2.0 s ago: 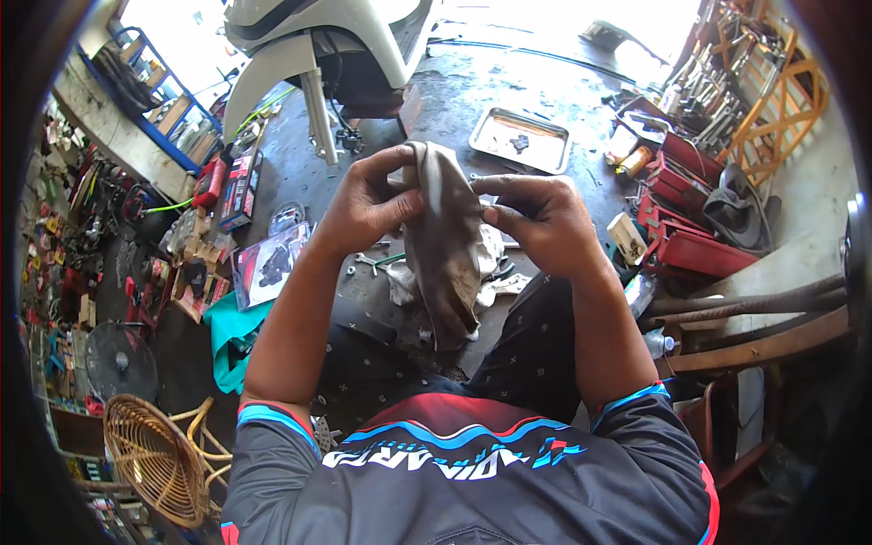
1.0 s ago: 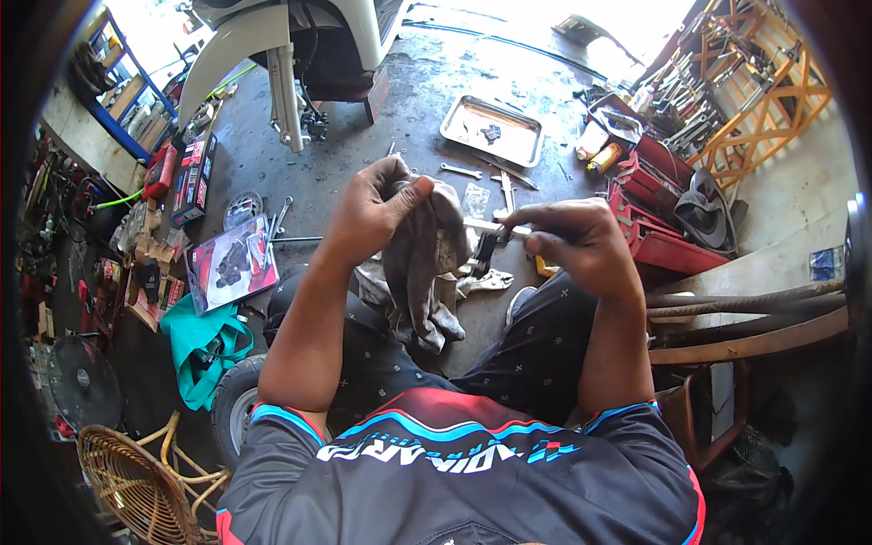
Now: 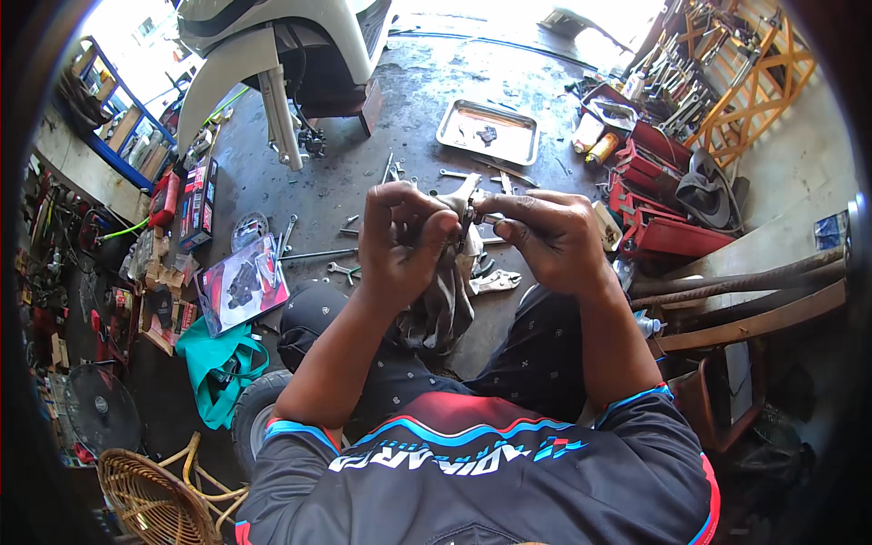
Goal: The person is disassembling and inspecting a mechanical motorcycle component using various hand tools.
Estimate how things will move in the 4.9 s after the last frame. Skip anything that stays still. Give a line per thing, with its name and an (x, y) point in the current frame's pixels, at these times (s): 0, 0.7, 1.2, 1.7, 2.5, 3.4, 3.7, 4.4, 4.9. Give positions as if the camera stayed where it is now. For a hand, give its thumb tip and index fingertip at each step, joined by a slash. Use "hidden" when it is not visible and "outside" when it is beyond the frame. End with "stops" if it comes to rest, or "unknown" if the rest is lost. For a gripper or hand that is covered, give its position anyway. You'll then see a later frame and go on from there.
dirty grey-brown rag: (443, 286) (449, 278) (470, 287) (466, 274) (517, 221) (505, 227) (507, 206) (429, 245) (403, 243)
silver locking pliers: (493, 282) (493, 282) (493, 282) (493, 282) (504, 280) (530, 289) (547, 295) (328, 187) (320, 177)
metal bracket with bolt and hex socket: (470, 211) (478, 227) (489, 223) (488, 224) (547, 222) (563, 182) (583, 150) (465, 178) (417, 206)
left hand: (444, 217)/(420, 197) (445, 220)/(454, 183) (463, 234)/(482, 223) (450, 242)/(463, 224) (499, 309)/(495, 304) (561, 272)/(554, 260) (516, 283)/(524, 268) (355, 202)/(332, 176) (349, 195)/(323, 172)
right hand: (505, 230)/(486, 205) (511, 235)/(492, 216) (499, 236)/(478, 206) (516, 232)/(496, 205) (579, 231)/(566, 198) (583, 192)/(576, 166) (605, 163)/(600, 138) (499, 171)/(467, 153) (448, 202)/(414, 191)

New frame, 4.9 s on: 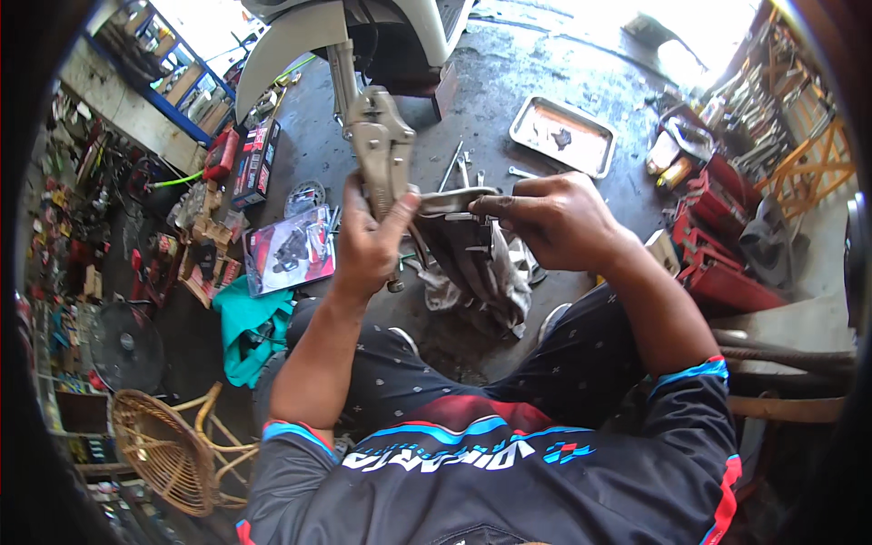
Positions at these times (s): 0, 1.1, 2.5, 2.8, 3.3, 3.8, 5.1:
dirty grey-brown rag: (463, 259) (414, 252) (467, 228) (477, 227) (471, 227) (473, 220) (481, 241)
silver locking pliers: (384, 170) (354, 187) (421, 228) (435, 227) (422, 231) (430, 231) (454, 239)
metal bracket with bolt and hex socket: (484, 222) (450, 241) (492, 191) (499, 188) (498, 192) (500, 190) hidden
left hand: (413, 197)/(388, 167) (370, 214)/(366, 180) (437, 270)/(439, 236) (450, 282)/(441, 252) (454, 281)/(443, 258) (441, 300)/(448, 238) (456, 294)/(454, 242)
right hand: (517, 223)/(484, 206) (475, 238)/(443, 217) (515, 192)/(491, 168) (519, 187)/(495, 167) (520, 195)/(494, 172) (524, 195)/(496, 170) (519, 210)/(495, 182)

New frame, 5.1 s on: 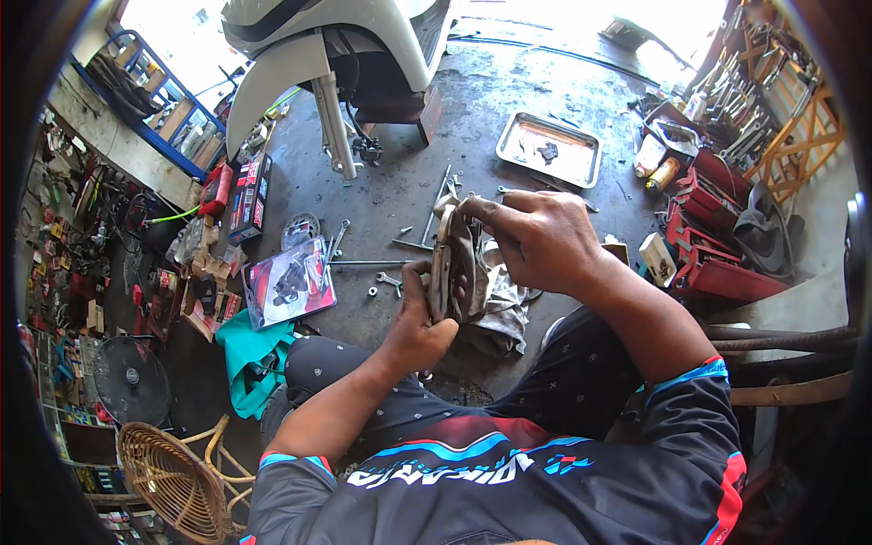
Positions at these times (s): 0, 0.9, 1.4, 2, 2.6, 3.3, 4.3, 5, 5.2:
dirty grey-brown rag: (467, 266) (426, 257) (435, 294) (452, 308) (464, 334) stops
silver locking pliers: (441, 266) (374, 250) (381, 252) (402, 276) (447, 352) stops
metal bracket with bolt and hex socket: hidden (401, 163) (404, 208) (429, 224) (490, 289) (479, 282) stops
left hand: (448, 319)/(443, 269) (411, 287)/(411, 236) (410, 294)/(418, 252) (435, 312)/(432, 268) (466, 383)/(470, 342) (468, 369)/(473, 341) (466, 375)/(470, 341) stops
right hand: (502, 233)/(475, 207) (442, 349)/(441, 332) (409, 372)/(411, 368) (462, 319)/(479, 235) (518, 295)/(529, 253) (460, 438)/(445, 447) (460, 447)/(444, 426) (456, 453)/(446, 431) (454, 454)/(448, 427)

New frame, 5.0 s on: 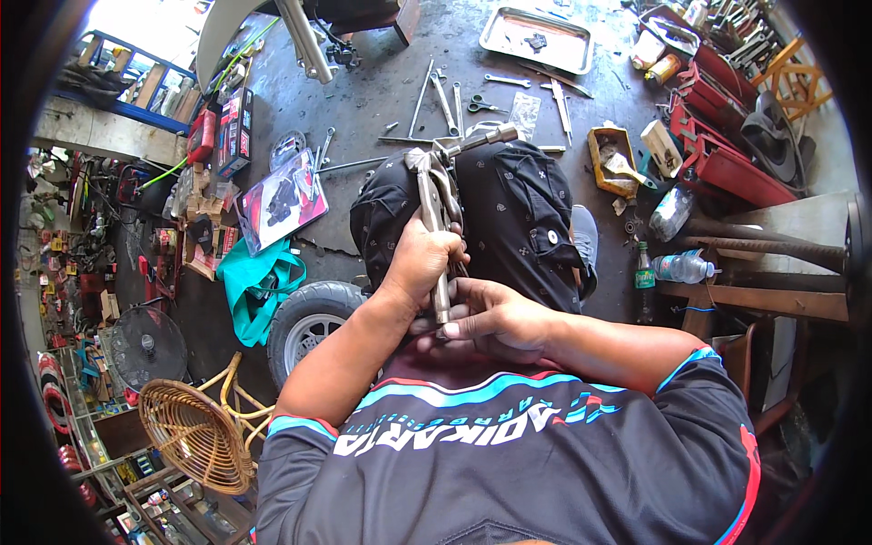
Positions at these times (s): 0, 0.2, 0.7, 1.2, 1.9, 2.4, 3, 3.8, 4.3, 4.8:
dirty grey-brown rag: (448, 193) (450, 195) (446, 194) (447, 195) (456, 210) (459, 212) (436, 153) (409, 153) (401, 148) (385, 149)
silver locking pliers: (433, 218) (434, 219) (431, 218) (433, 221) (444, 233) (448, 237) (427, 185) (400, 187) (376, 193) (379, 197)
metal bracket with bolt and hex socket: (461, 146) (461, 146) (458, 146) (459, 147) (454, 155) (452, 157) (447, 108) (396, 107) (335, 118) (328, 132)
left hand: (454, 250)/(456, 214) (456, 251)/(457, 214) (455, 251)/(454, 217) (458, 249)/(456, 214) (470, 259)/(459, 223) (471, 260)/(464, 236) (463, 198)/(440, 168) (453, 180)/(457, 185) (413, 166)/(423, 170) (401, 165)/(419, 172)
right hand: (441, 331)/(433, 310) (442, 336)/(436, 307) (442, 335)/(442, 298) (443, 339)/(462, 300) (471, 186)/(459, 164) (485, 190)/(470, 172) (450, 303)/(465, 217) (459, 262)/(465, 203) (471, 266)/(481, 260) (485, 249)/(480, 262)

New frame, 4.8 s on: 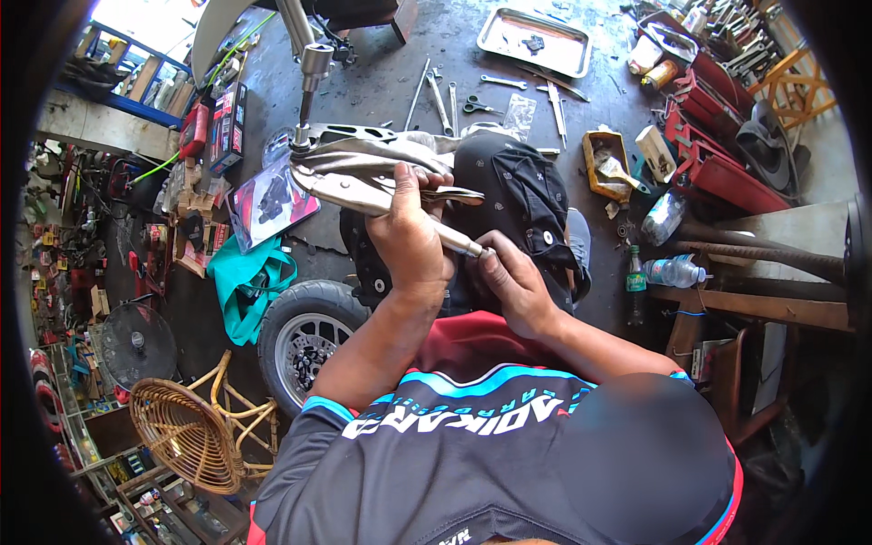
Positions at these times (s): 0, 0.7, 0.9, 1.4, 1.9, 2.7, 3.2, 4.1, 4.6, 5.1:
dirty grey-brown rag: (381, 150) (387, 165) (391, 162) (401, 156) (404, 159) (397, 163) (400, 158) (431, 161) (431, 162) (438, 185)
silver locking pliers: (375, 199) (398, 212) (392, 208) (402, 204) (398, 207) (399, 205) (396, 195) (424, 199) (421, 207) (427, 222)
metal bracket with bolt and hex socket: (324, 131) (315, 149) (333, 142) (358, 131) (348, 135) (358, 137) (369, 123) (455, 147) (461, 165) (455, 153)
left hand: (398, 167)/(416, 175) (409, 179)/(422, 177) (422, 183)/(435, 182) (447, 185)/(447, 181) (437, 185)/(434, 181) (433, 183)/(437, 181) (438, 178)/(436, 177) (457, 222)/(442, 229) (441, 229)/(422, 238) (460, 235)/(458, 238)
right hand: (481, 253)/(474, 266) (501, 224)/(504, 265) (492, 266)/(483, 207) (483, 269)/(488, 228) (481, 271)/(484, 253) (475, 277)/(488, 182) (475, 261)/(472, 193) (499, 160)/(513, 141) (497, 193)/(504, 182) (530, 143)/(544, 115)

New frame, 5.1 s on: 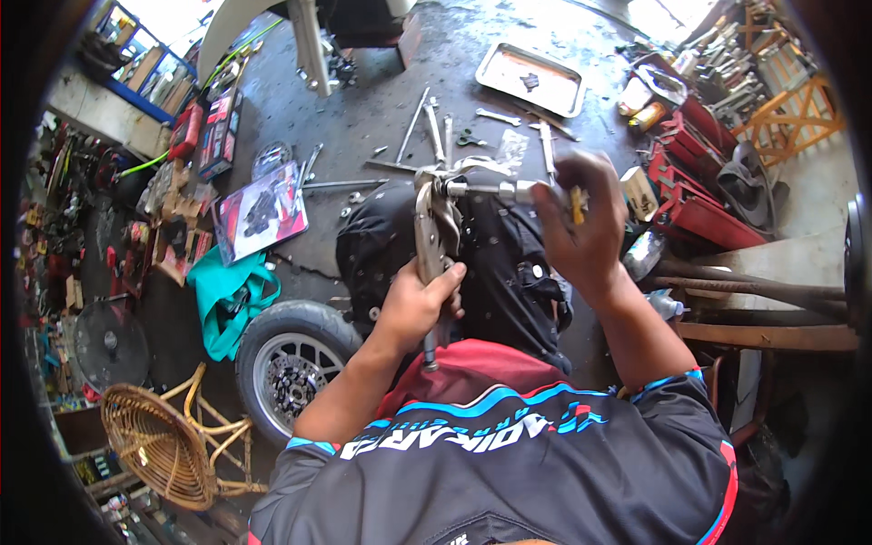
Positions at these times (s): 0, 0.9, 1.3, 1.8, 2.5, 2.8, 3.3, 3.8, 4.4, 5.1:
dirty grey-brown rag: (447, 218) (428, 211) (434, 216) (447, 206) (446, 191) (440, 168) (453, 199) (397, 185) stops
silver locking pliers: (431, 252) (421, 264) (425, 270) (402, 268) (286, 283) (221, 232) (314, 174) (291, 144) (289, 141) (300, 162)
metal bracket with bolt and hex socket: (466, 188) (446, 206) (454, 209) (477, 226) (474, 214) (473, 211) (472, 207) hidden hidden hidden
left hand: (463, 267)/(459, 269) (446, 299)/(422, 269) (449, 301)/(433, 272) (419, 304)/(407, 279) (285, 308)/(270, 292) (196, 247)/(190, 173) (302, 167)/(312, 137) (297, 132)/(289, 109) (296, 127)/(281, 115) (286, 141)/(290, 132)
right hand: (542, 187)/(559, 163) (432, 346)/(431, 310) (427, 349)/(426, 313) (450, 362)/(446, 322) (440, 169)/(438, 160) (451, 94)/(446, 86) (466, 231)/(467, 223) (387, 186)/(397, 153) (373, 130)/(394, 160) (483, 212)/(473, 201)

